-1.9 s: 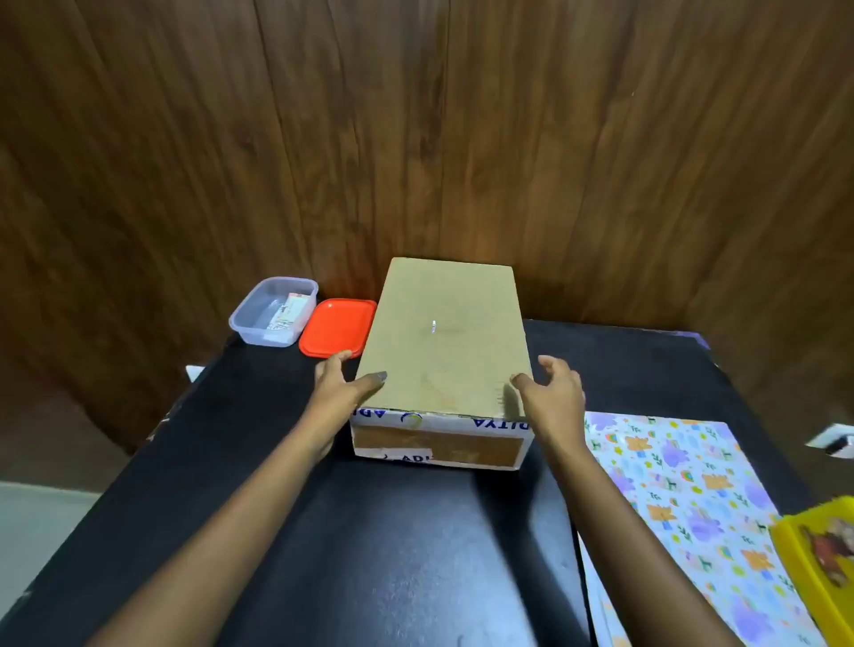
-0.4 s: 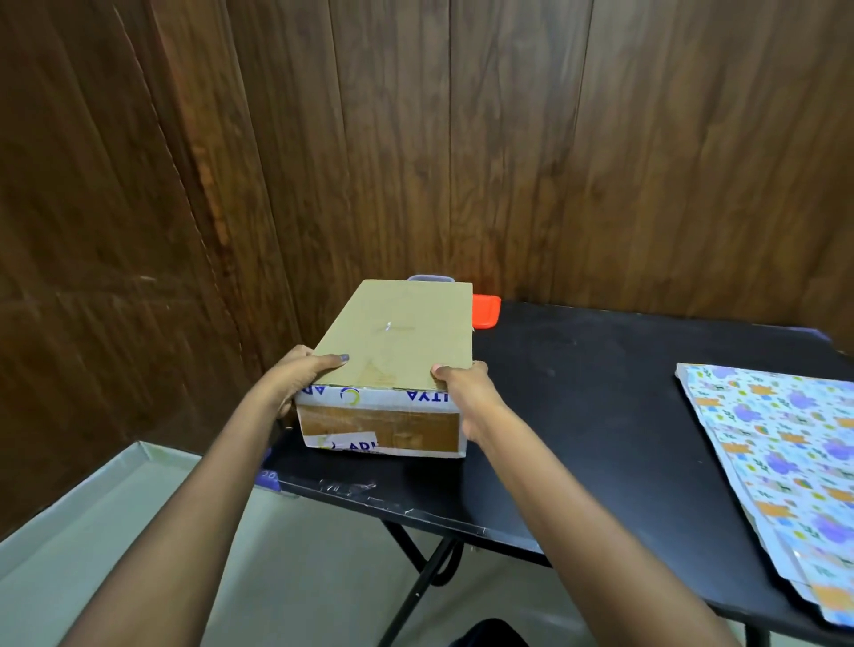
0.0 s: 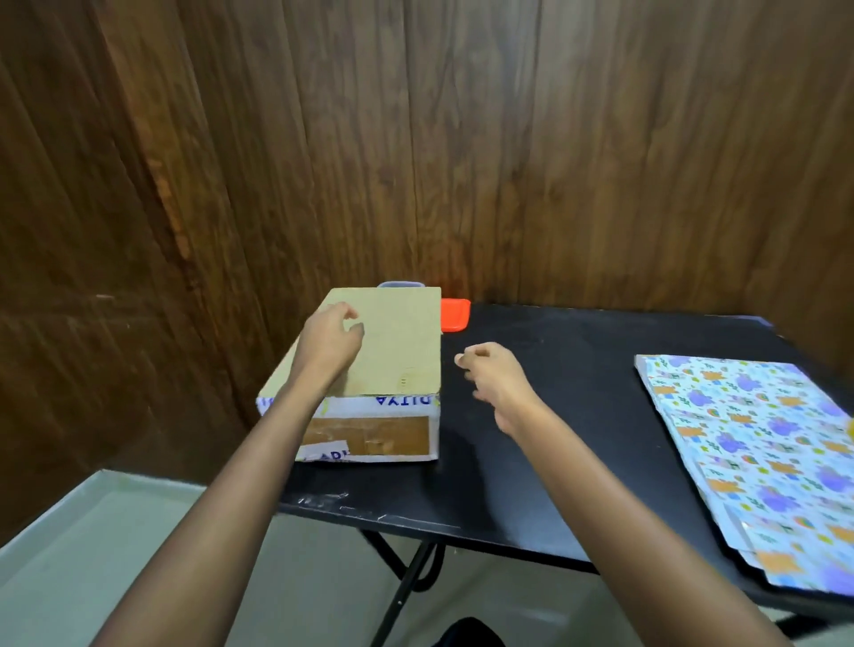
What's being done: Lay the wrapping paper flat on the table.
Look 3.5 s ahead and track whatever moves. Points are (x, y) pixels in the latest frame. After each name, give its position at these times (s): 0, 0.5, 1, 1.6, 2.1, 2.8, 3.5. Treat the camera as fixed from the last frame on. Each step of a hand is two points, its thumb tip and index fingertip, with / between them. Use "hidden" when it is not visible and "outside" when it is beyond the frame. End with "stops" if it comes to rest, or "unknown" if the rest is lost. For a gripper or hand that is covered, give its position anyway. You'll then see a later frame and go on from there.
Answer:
patterned wrapping paper: (754, 454) (754, 454) (754, 454) (741, 465) (660, 415) (672, 432) (656, 395)
left hand: (354, 321)/(353, 314) (639, 325)/(652, 326) (730, 431)/(688, 400) (718, 432)/(698, 424) (629, 388)/(615, 371) (640, 403)/(625, 390) (608, 343)/(615, 358)
right hand: (462, 354)/(461, 355) (750, 361)/(728, 355) outside outside outside outside (597, 406)/(620, 400)

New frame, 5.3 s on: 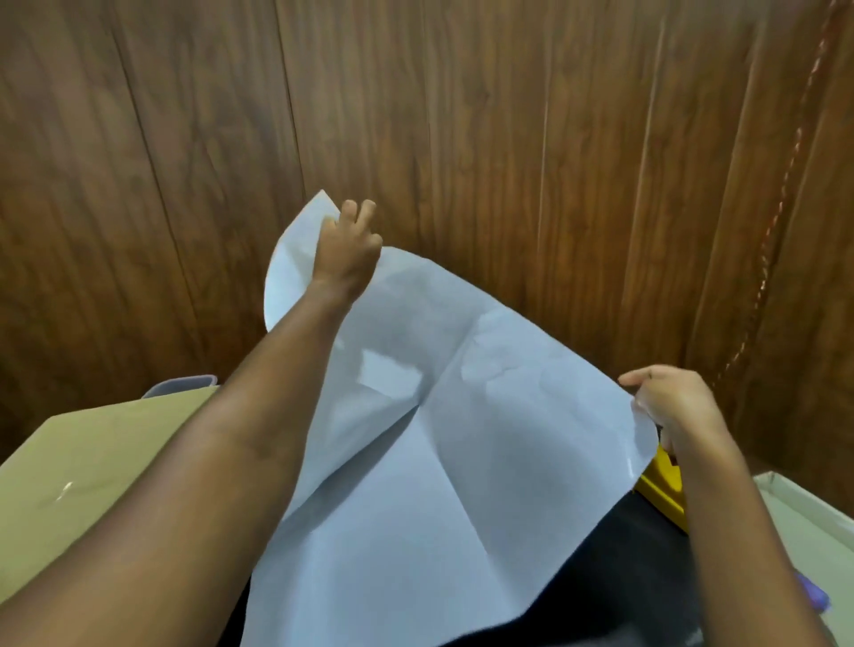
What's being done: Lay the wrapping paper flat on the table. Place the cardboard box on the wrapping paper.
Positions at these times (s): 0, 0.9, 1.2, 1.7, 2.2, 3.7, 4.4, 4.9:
brown cardboard box: (77, 480) (77, 480) (77, 480) (77, 480) (77, 480) (85, 542) (323, 443) (436, 512)
patterned wrapping paper: (427, 434) (413, 459) (407, 459) (374, 455) (390, 422) outside stops
left hand: (348, 268)/(353, 267) (412, 322)/(420, 315) (383, 323)/(417, 288) (279, 263)/(296, 270) (344, 302)/(343, 251) outside (258, 399)/(227, 399) (358, 451)/(348, 423)
right hand: (652, 399)/(624, 386) (432, 333)/(467, 309) (464, 298)/(456, 311) (499, 299)/(531, 276) (431, 438)/(440, 406) (186, 493)/(188, 512) (383, 480)/(386, 503) (441, 584)/(439, 632)

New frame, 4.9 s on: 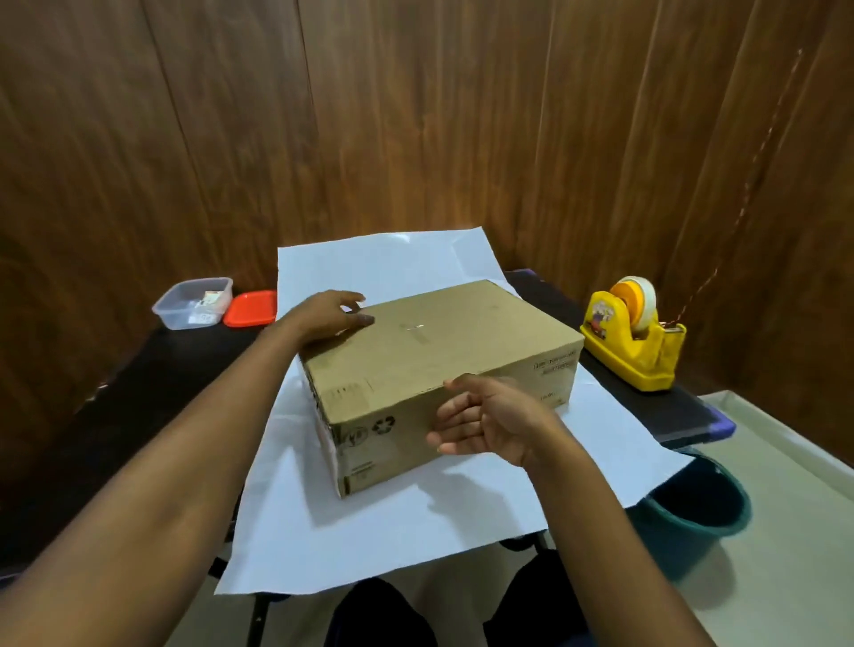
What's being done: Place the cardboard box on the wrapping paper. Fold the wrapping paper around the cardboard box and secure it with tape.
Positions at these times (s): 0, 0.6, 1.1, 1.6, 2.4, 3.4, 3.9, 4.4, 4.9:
brown cardboard box: (438, 367) (439, 373) (424, 358) (425, 359) (423, 356) (419, 356) (399, 365) stops
patterned wrapping paper: (427, 500) (427, 500) (427, 500) (427, 500) (427, 500) (427, 500) (427, 500) (427, 500) (360, 250)
left hand: (373, 319)/(363, 302) (339, 359)/(348, 356) (326, 348)/(335, 345) (329, 345)/(335, 342) (335, 330)/(320, 323) (336, 320)/(333, 327) (347, 250)/(353, 256) (325, 269)/(303, 249) (298, 232)/(296, 223)
right hand: (445, 389)/(444, 418) (558, 325)/(555, 343) (545, 328)/(548, 344) (545, 331)/(549, 344) (542, 328)/(544, 328) (526, 325)/(536, 304) (409, 257)/(399, 259) (390, 248)/(379, 245) (392, 226)/(383, 207)

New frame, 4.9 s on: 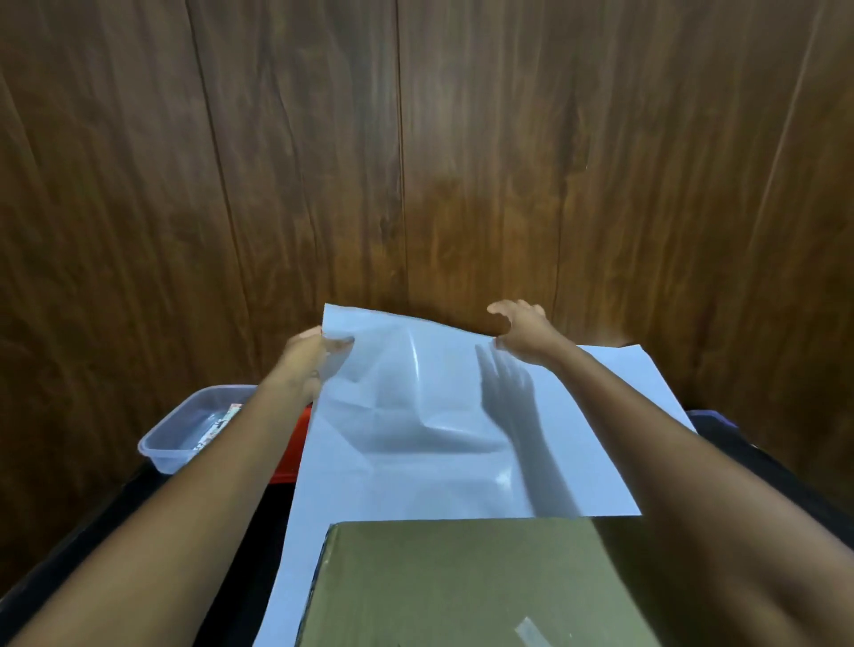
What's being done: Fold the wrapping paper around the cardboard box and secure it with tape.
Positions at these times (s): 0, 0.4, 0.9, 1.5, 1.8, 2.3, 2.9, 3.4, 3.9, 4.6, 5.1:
brown cardboard box: (480, 587) (480, 587) (480, 587) outside outside outside outside outside outside outside outside
patterned wrapping paper: (454, 434) (480, 408) (551, 405) (580, 422) (594, 479) outside outside outside outside outside outside
left hand: (356, 346)/(355, 331) (304, 297)/(291, 283) (526, 475)/(524, 461) (559, 538)/(551, 500) (550, 539)/(527, 517) outside outside outside outside outside outside
right hand: (502, 338)/(489, 307) (531, 288)/(526, 276) (561, 286)/(545, 281) (572, 242)/(551, 248) (632, 301)/(613, 311) outside outside outside (659, 535)/(678, 489) outside outside

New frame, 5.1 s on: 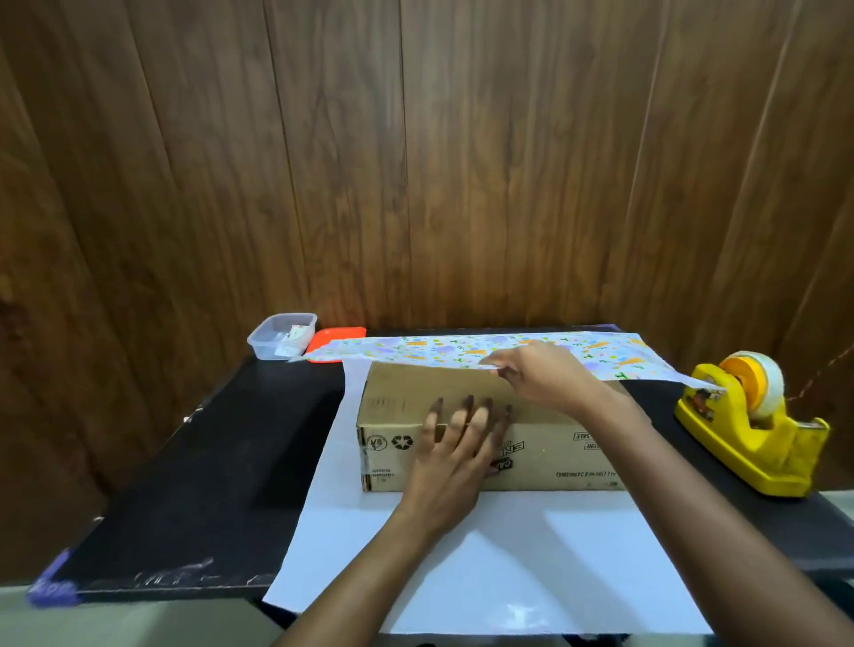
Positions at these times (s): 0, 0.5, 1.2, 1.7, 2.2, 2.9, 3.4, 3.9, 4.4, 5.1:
brown cardboard box: (507, 434) (495, 443) (501, 443) (514, 445) (521, 445) (520, 442) (510, 448) (507, 451) (505, 455) (512, 462)
patterned wrapping paper: (467, 351) (474, 351) (492, 355) (504, 357) (494, 366) (493, 359) (488, 367) (486, 369) (494, 372) (493, 374)
left hand: (486, 457)/(497, 405) (439, 404)/(378, 387) (392, 385)/(383, 428) (427, 398)/(428, 414) (418, 387)/(432, 417) (421, 389)/(425, 407) (397, 392)/(404, 419) (399, 386)/(408, 403) (420, 417)/(388, 398) (471, 447)/(477, 398)
right hand: (496, 359)/(478, 358) (495, 368)/(479, 372) (506, 378)/(480, 367) (503, 374)/(487, 371) (529, 393)/(504, 378) (522, 386)/(502, 378) (524, 391)/(507, 387) (522, 398)/(499, 384) (508, 403)/(491, 389) (509, 432)/(488, 406)

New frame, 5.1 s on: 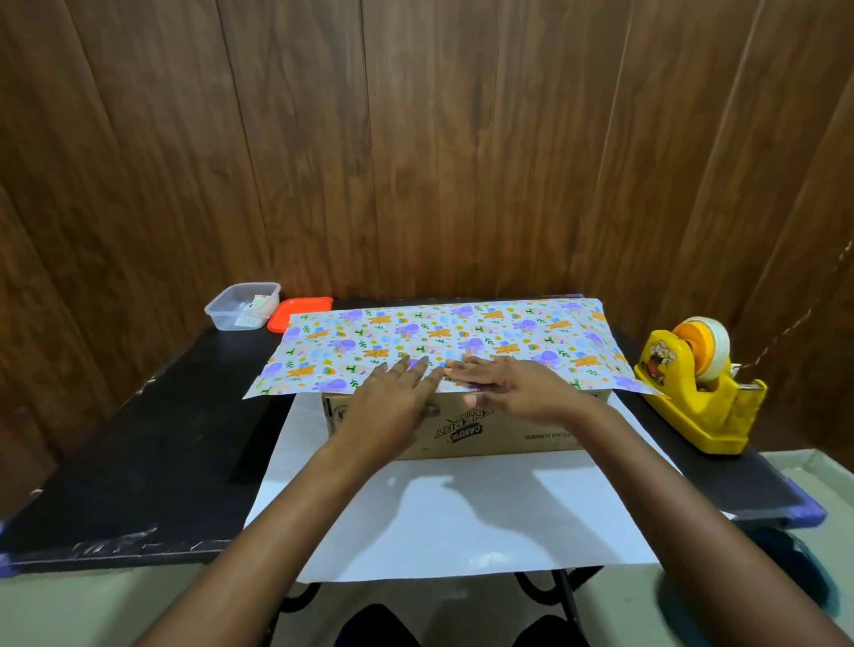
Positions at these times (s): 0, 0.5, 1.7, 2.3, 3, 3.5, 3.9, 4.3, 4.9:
brown cardboard box: (464, 427) (471, 427) (482, 410) (478, 408) (479, 409) (455, 405) stops
patterned wrapping paper: (447, 340) (442, 342) (440, 341) (438, 337) (442, 337) (439, 334) (437, 335) (432, 327) (450, 338)
left hand: (425, 414)/(432, 365) (441, 438)/(429, 384) (448, 452)/(465, 362) (439, 448)/(466, 365) (445, 415)/(463, 365) (396, 417)/(376, 368) (398, 412)/(380, 372) (400, 414)/(397, 362) (434, 310)/(414, 335)
right hand: (460, 397)/(441, 372) (474, 406)/(454, 361) (488, 503)/(476, 493) (492, 511)/(476, 508) (513, 399)/(500, 386) (494, 378)/(486, 354) (511, 378)/(503, 341) (440, 346)/(428, 334) (466, 311)/(477, 296)

